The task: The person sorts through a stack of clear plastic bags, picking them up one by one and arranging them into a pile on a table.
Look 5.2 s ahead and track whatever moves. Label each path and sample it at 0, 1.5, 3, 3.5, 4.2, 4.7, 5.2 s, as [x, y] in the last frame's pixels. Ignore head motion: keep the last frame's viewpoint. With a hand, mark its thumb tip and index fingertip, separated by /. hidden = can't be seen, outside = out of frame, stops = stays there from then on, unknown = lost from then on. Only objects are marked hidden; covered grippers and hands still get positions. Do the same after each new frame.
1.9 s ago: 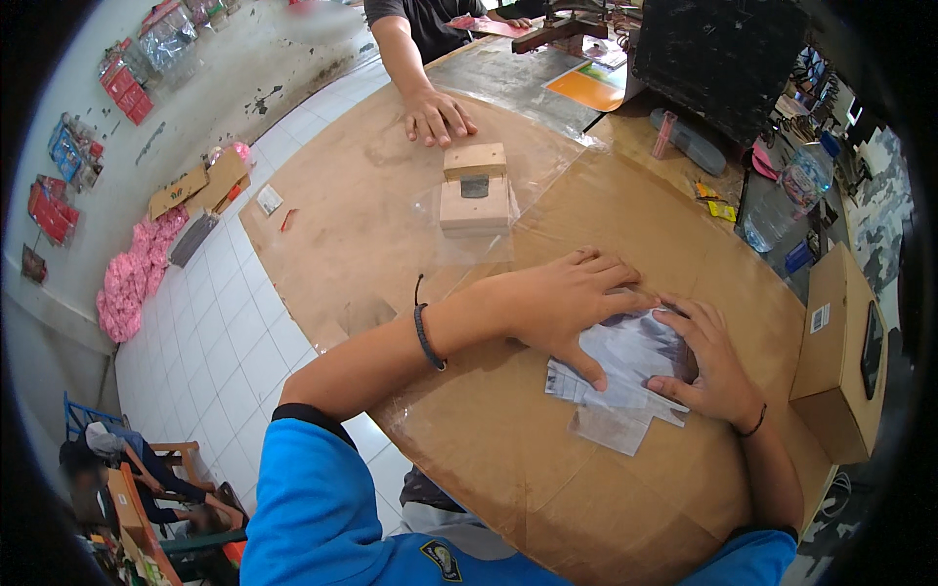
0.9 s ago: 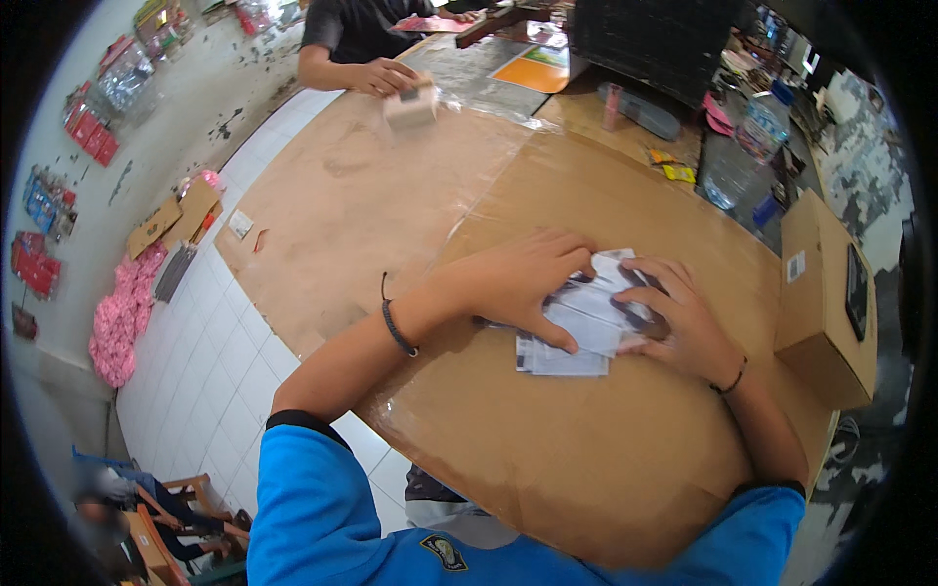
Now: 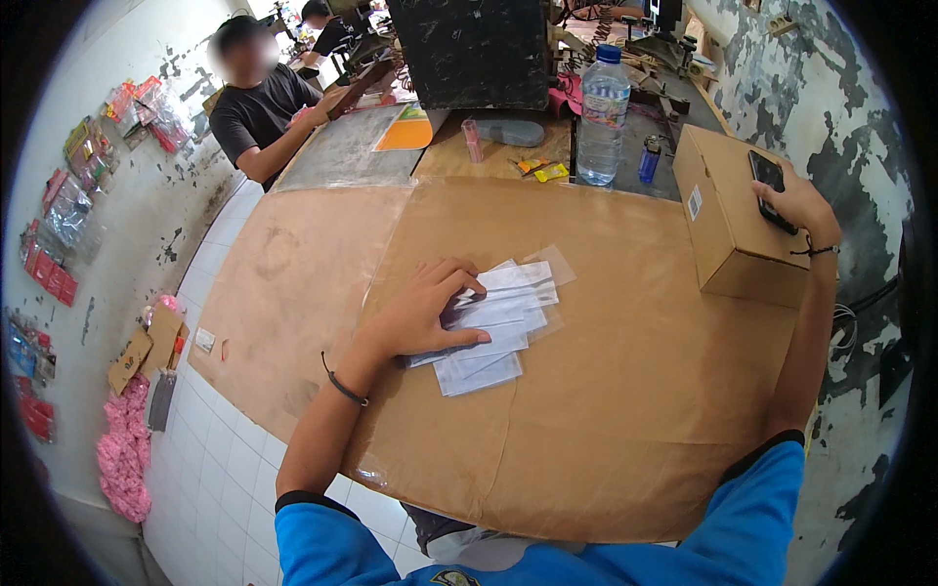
left hand: [484, 342]/[478, 292] [484, 343]/[463, 307] [482, 322]/[459, 304] [484, 321]/[469, 287] [481, 320]/[469, 303] [482, 313]/[482, 303] [480, 306]/[484, 299]
right hand: [756, 189]/[774, 162] [534, 350]/[523, 287] [530, 356]/[513, 299] [529, 357]/[511, 303] [530, 324]/[522, 252] [536, 303]/[517, 244] [532, 304]/[512, 268]

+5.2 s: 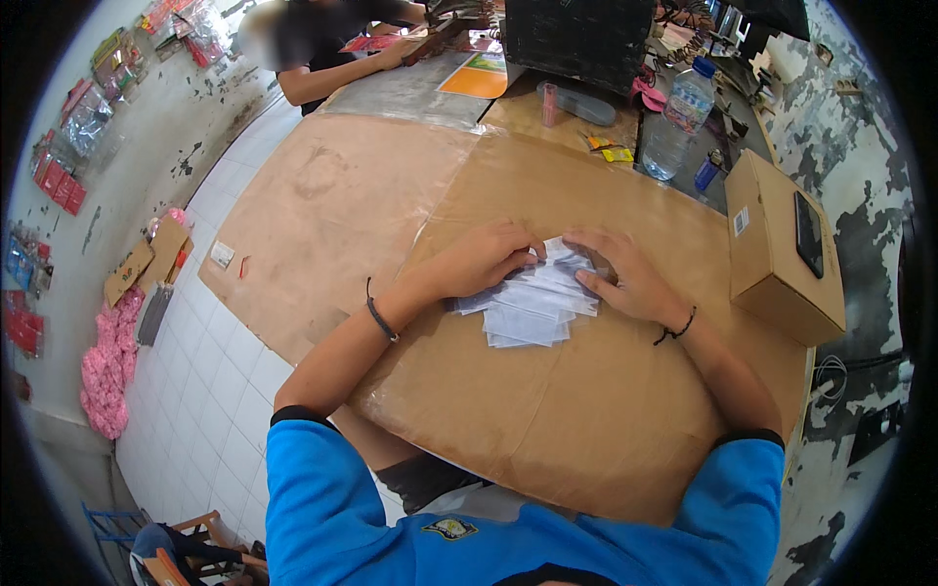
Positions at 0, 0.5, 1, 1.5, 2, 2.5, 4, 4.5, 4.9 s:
single clear plastic bag: hidden [551, 246] [557, 245] [556, 240] [541, 233] [497, 220] [381, 211] [372, 207] [373, 202]
left hand: [535, 267]/[539, 261] [536, 258]/[539, 247] [536, 272]/[535, 253] [533, 253]/[531, 246] [506, 255]/[485, 253] [457, 245]/[438, 258] [338, 196]/[315, 223] [330, 199]/[330, 226] [328, 196]/[331, 223]
right hand: [581, 277]/[570, 238] [555, 249]/[546, 226] [559, 241]/[552, 229] [565, 224]/[567, 228] [578, 202]/[577, 216] [516, 177]/[517, 181] [418, 179]/[439, 193] [395, 163]/[422, 179] [395, 157]/[417, 174]

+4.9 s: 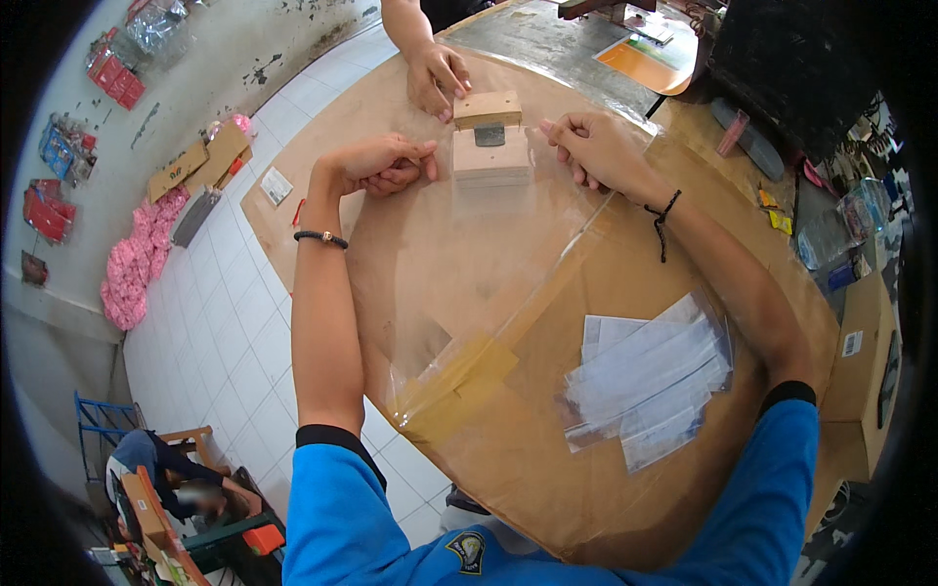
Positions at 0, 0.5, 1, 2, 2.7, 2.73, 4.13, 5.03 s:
stack of clear plastic bags: [649, 381] [649, 381] [649, 381] [649, 381] [649, 381] [649, 381] [628, 389] [625, 429]
left hand: [434, 145]/[429, 181] [438, 143]/[427, 181] [432, 138]/[423, 162] [430, 141]/[423, 161] [391, 115]/[397, 131] [384, 114]/[389, 127] [566, 434]/[596, 332] [562, 456]/[574, 388]
right hand: [540, 120]/[559, 151] [544, 123]/[555, 147] [556, 123]/[562, 115] [558, 125]/[558, 117] [556, 124]/[557, 125] [555, 121]/[556, 122] [666, 448]/[679, 347] [670, 453]/[669, 396]

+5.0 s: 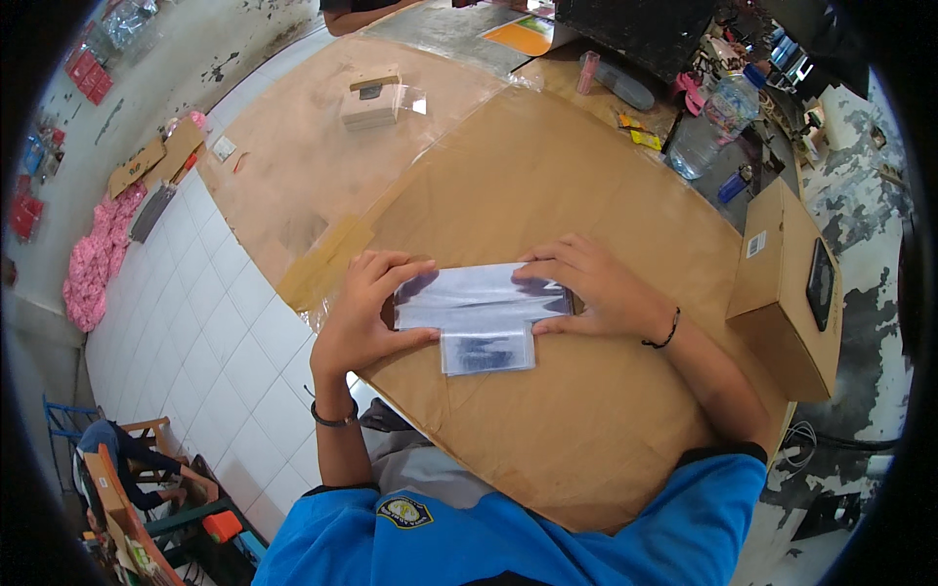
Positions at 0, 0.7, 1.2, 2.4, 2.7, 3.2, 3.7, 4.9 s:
left hand: [429, 337]/[428, 265] [436, 344]/[424, 262] [430, 340]/[431, 276] [427, 342]/[435, 278] [426, 334]/[432, 277] [433, 360]/[441, 282] [425, 329]/[430, 281] [426, 331]/[430, 281]
right hand: [539, 336]/[521, 274] [539, 340]/[522, 274] [543, 330]/[523, 281] [541, 329]/[524, 289] [541, 317]/[526, 282] [540, 346]/[516, 285] [539, 322]/[523, 284] [536, 328]/[519, 278]

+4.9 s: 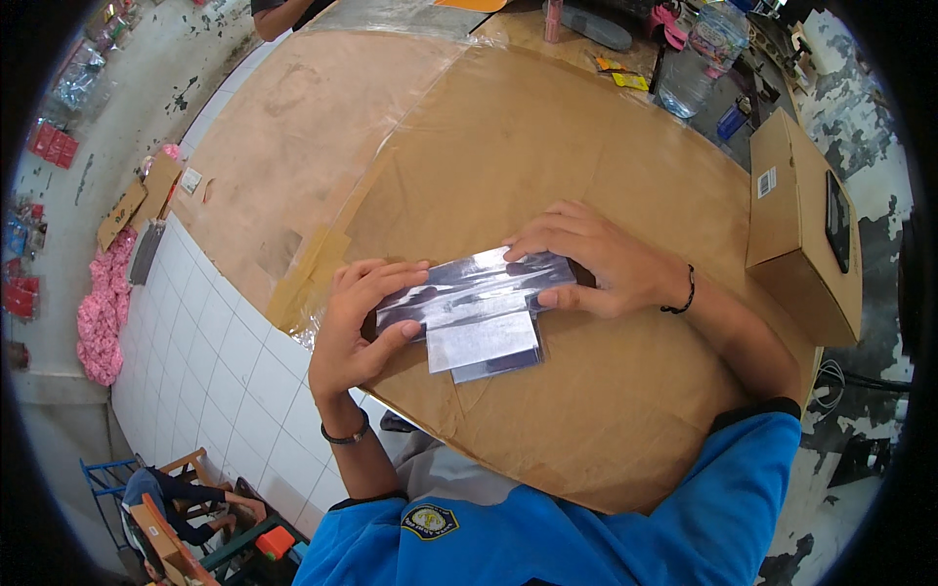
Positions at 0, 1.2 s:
left hand: [424, 333]/[420, 277] [438, 361]/[423, 264]
right hand: [542, 310]/[515, 258] [547, 330]/[509, 249]

